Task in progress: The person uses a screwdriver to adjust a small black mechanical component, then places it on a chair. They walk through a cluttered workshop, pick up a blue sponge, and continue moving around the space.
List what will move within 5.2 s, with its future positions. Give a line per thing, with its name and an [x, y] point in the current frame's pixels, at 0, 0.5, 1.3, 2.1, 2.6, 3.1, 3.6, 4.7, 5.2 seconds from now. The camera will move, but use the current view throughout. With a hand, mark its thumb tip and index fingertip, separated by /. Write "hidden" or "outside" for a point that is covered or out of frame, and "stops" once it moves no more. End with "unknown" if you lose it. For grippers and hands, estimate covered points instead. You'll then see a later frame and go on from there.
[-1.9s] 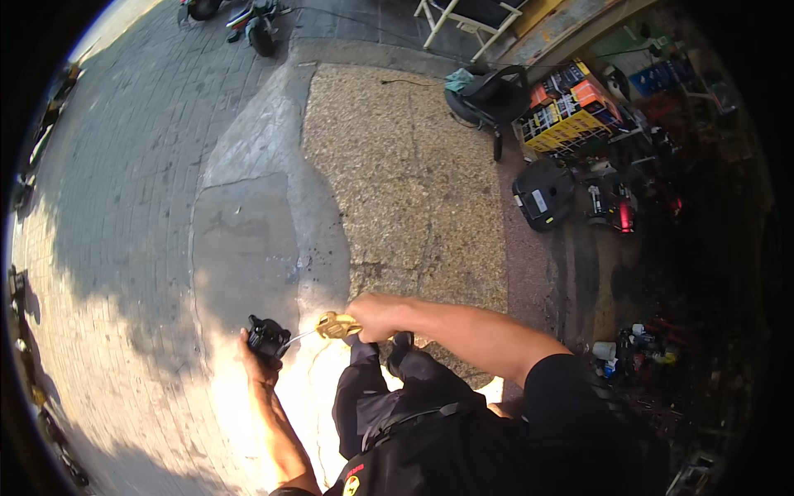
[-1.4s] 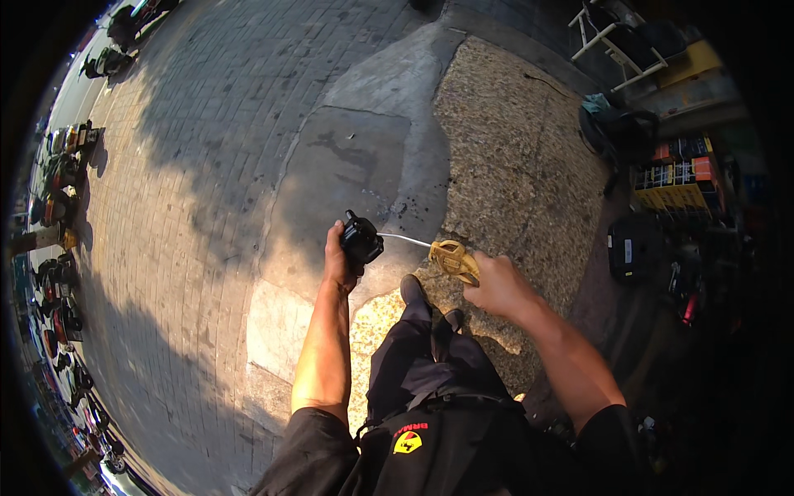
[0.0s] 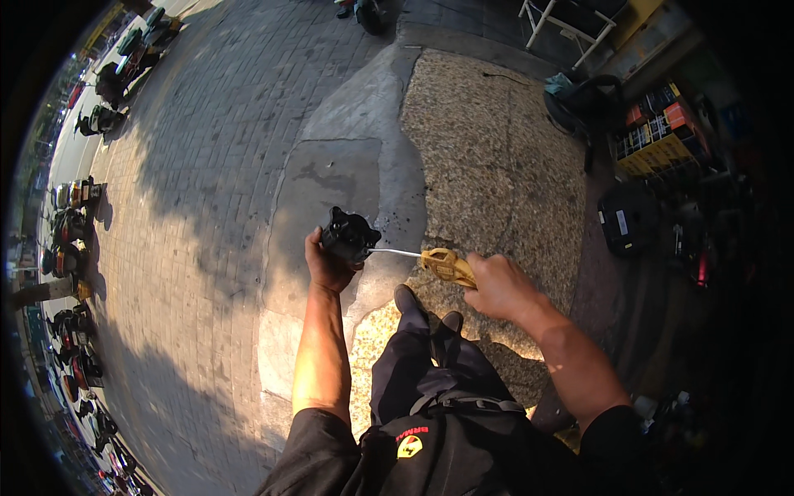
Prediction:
black brake caliper: [350, 237] [381, 231] [438, 212] [469, 214] [457, 211] [445, 203] [420, 193] [442, 204] [463, 220]
yellow air blow gun: [447, 265] [466, 271] [517, 318] [512, 296] [504, 299] [498, 293] [473, 267] [497, 276] [537, 313]
blue air hose: hidden hidden hidden hidden hidden [586, 354] [568, 390] [588, 378] [596, 395]
left hand: [316, 228]/[348, 222] [350, 210]/[385, 214] [415, 172]/[465, 198] [451, 177]/[472, 195] [433, 192]/[462, 186] [418, 186]/[451, 178] [392, 168]/[425, 165] [410, 172]/[444, 187] [438, 185]/[487, 197]
right hand: [473, 289]/[475, 272] [491, 296]/[494, 280] [502, 345]/[512, 322] [504, 311]/[509, 296] [487, 306]/[499, 284] [482, 296]/[496, 276] [463, 282]/[477, 277] [485, 282]/[504, 276] [518, 317]/[532, 298]

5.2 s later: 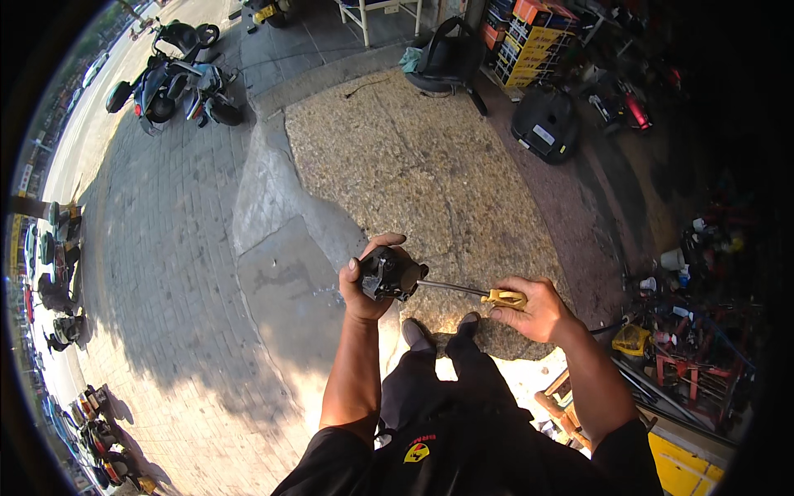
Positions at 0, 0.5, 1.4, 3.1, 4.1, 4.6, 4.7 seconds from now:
black brake caliper: [391, 274] [425, 268] [502, 238] [658, 187] [705, 239] [724, 277] [719, 283]
yellow air blow gun: [506, 299] [540, 291] [596, 272] [679, 261] [722, 307] [701, 332] [677, 337]
blue air hose: [603, 329] [616, 326] [634, 322] [670, 327] [683, 328] [679, 327] [672, 335]
left hand: [350, 264]/[399, 236] [425, 291]/[422, 237] [488, 230]/[492, 217] [654, 162]/[661, 179] [706, 236]/[705, 240] [722, 278]/[726, 278] [724, 276]/[720, 285]
right hand: [491, 315]/[495, 288] [524, 309]/[526, 285] [577, 289]/[575, 268] [670, 260]/[662, 258] [713, 324]/[708, 313] [691, 350]/[690, 332] [667, 359]/[668, 341]

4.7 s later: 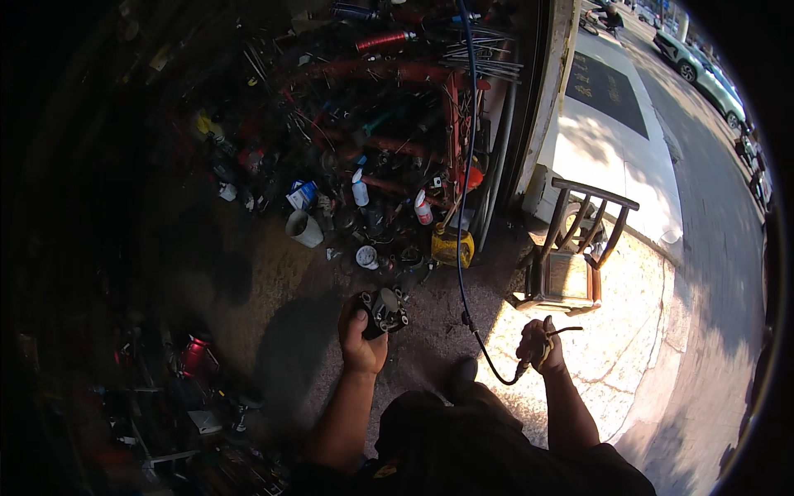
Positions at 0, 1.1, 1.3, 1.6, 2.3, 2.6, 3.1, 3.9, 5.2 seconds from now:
black brake caliper: [381, 312] [376, 245] [370, 254] [351, 257] [352, 225] [356, 200] [362, 183] [412, 170] [404, 160]
yellow air blow gun: [535, 347] hidden hidden hidden hidden hidden hidden [482, 356] [482, 356]
blue air hose: [459, 254] [425, 156] stops
long metal pry bar: hidden hidden hidden hidden hidden hidden [448, 174] [478, 252] [473, 239]
left hand: [358, 312]/[370, 291] [366, 244]/[371, 211] [356, 242]/[377, 230] [330, 243]/[344, 234] [331, 213]/[344, 202] [336, 188]/[349, 180] [343, 172]/[352, 164] [402, 153]/[409, 142] [402, 148]/[406, 141]
right hand: [551, 316]/[528, 330] [384, 260]/[392, 232] [372, 261]/[373, 230] [409, 244]/[408, 225] [436, 193]/[435, 195] [438, 193]/[439, 186] [446, 188]/[446, 200] [528, 339]/[536, 337] [534, 326]/[540, 327]

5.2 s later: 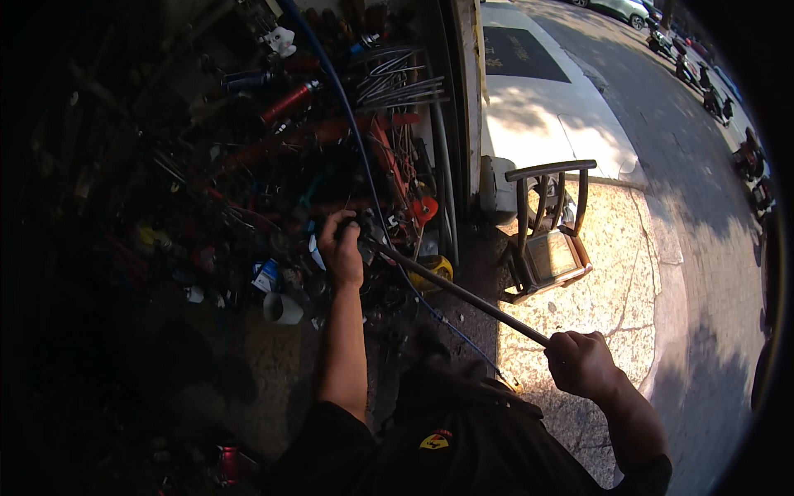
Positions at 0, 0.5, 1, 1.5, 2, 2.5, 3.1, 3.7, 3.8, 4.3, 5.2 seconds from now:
black brake caliper: [359, 236] [343, 237] [355, 249] [342, 241] [339, 239] [338, 241] [335, 246] [335, 253] [335, 255] [327, 269] [309, 286]
long metal pry bar: [462, 294] [441, 301] [470, 283] [448, 291] [448, 287] [445, 296] [437, 294] [421, 308] [421, 311] [437, 312] [441, 305]
left hand: [351, 224]/[353, 214] [333, 221]/[335, 215] [347, 231]/[352, 225] [335, 226]/[335, 217] [331, 220]/[328, 214] [331, 221]/[328, 217] [322, 227]/[324, 223] [320, 231]/[325, 229] [320, 233]/[325, 231] [307, 250]/[312, 244] [299, 279]/[299, 258]
right hand: [551, 353]/[558, 353] [523, 364]/[529, 363] [564, 318]/[572, 317] [539, 345]/[545, 342] [540, 340]/[547, 337] [529, 349]/[536, 346] [522, 340]/[528, 337] [503, 365]/[507, 365] [500, 366]/[504, 367] [519, 350]/[526, 345] [542, 330]/[555, 331]

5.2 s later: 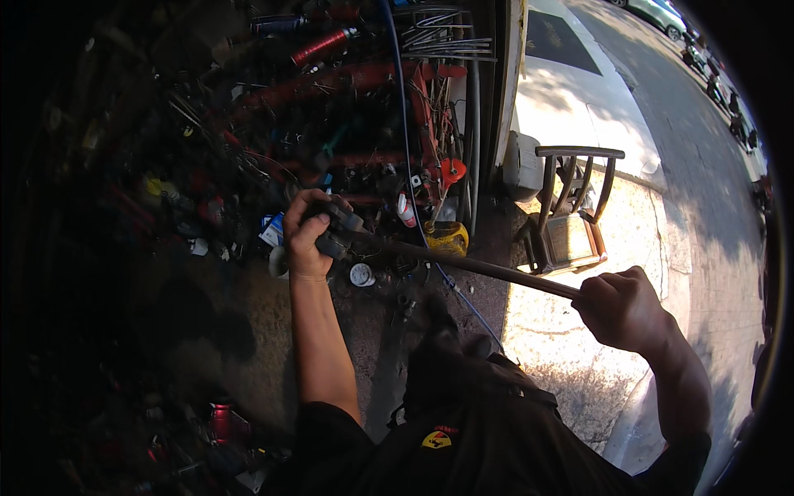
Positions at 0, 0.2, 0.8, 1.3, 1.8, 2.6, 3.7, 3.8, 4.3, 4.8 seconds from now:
black brake caliper: [334, 229] [337, 232] [333, 217] [334, 222] [310, 226] [328, 231] [556, 339] [561, 345] [424, 445] outside
yellow air blow gun: hidden hidden hidden hidden hidden hidden hidden hidden [569, 472] [551, 460]
blue air hose: [411, 192] [411, 192] [411, 192] [411, 192] [411, 192] [437, 170] [487, 287] [499, 299] [517, 366] [500, 466]
long metal pry bar: [471, 265] [475, 266] [464, 249] [449, 256] [407, 187] [422, 170] hidden hidden hidden hidden
left hand: [323, 221]/[325, 198] [324, 224]/[332, 200] [317, 211]/[320, 188] [320, 213]/[326, 196] [285, 222]/[294, 202] [308, 221]/[324, 211] [556, 312]/[584, 286] [565, 318]/[596, 292] [428, 448]/[493, 372] outside
right hand: [578, 301]/[592, 303] [581, 296]/[593, 298] [568, 279]/[580, 277] [541, 280]/[549, 275] [405, 219]/[408, 225] [419, 205]/[428, 196] [544, 363]/[545, 364] [564, 394]/[561, 394] [625, 476]/[620, 468] [534, 468]/[512, 474]

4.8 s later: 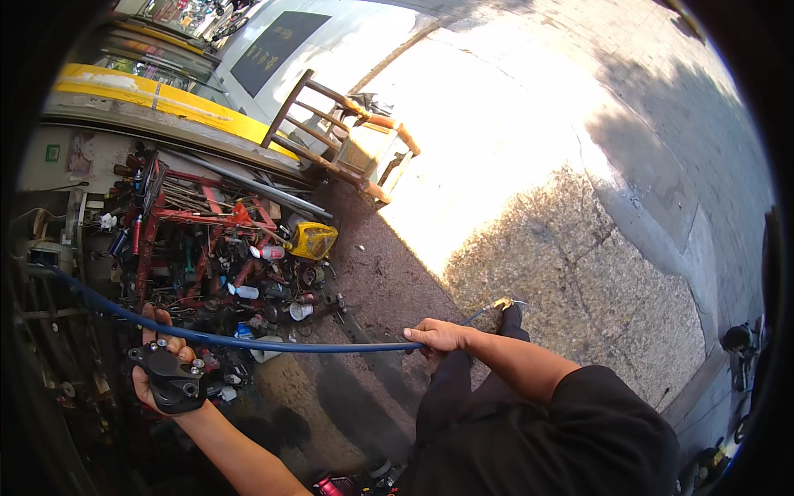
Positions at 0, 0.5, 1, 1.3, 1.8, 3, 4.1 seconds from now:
black brake caliper: [170, 377] [420, 372] [405, 441] outside [310, 464] [502, 483] [723, 334]
yellow air blow gun: [504, 303] [525, 302] [544, 302] [554, 302] hidden outside [704, 335]
blue air hose: [316, 347] [342, 292] [428, 308] [405, 308] [421, 284] [437, 157] hidden
left hand: [143, 368]/[154, 305] [394, 352]/[413, 313] [350, 464]/[398, 382] outside [242, 462]/[231, 359] outside [732, 331]/[726, 343]
right hand: [401, 329]/[414, 350] [447, 340]/[452, 331] [484, 311]/[488, 292] [505, 327]/[504, 313] [639, 232]/[635, 223] [454, 43]/[437, 39] [704, 327]/[692, 341]

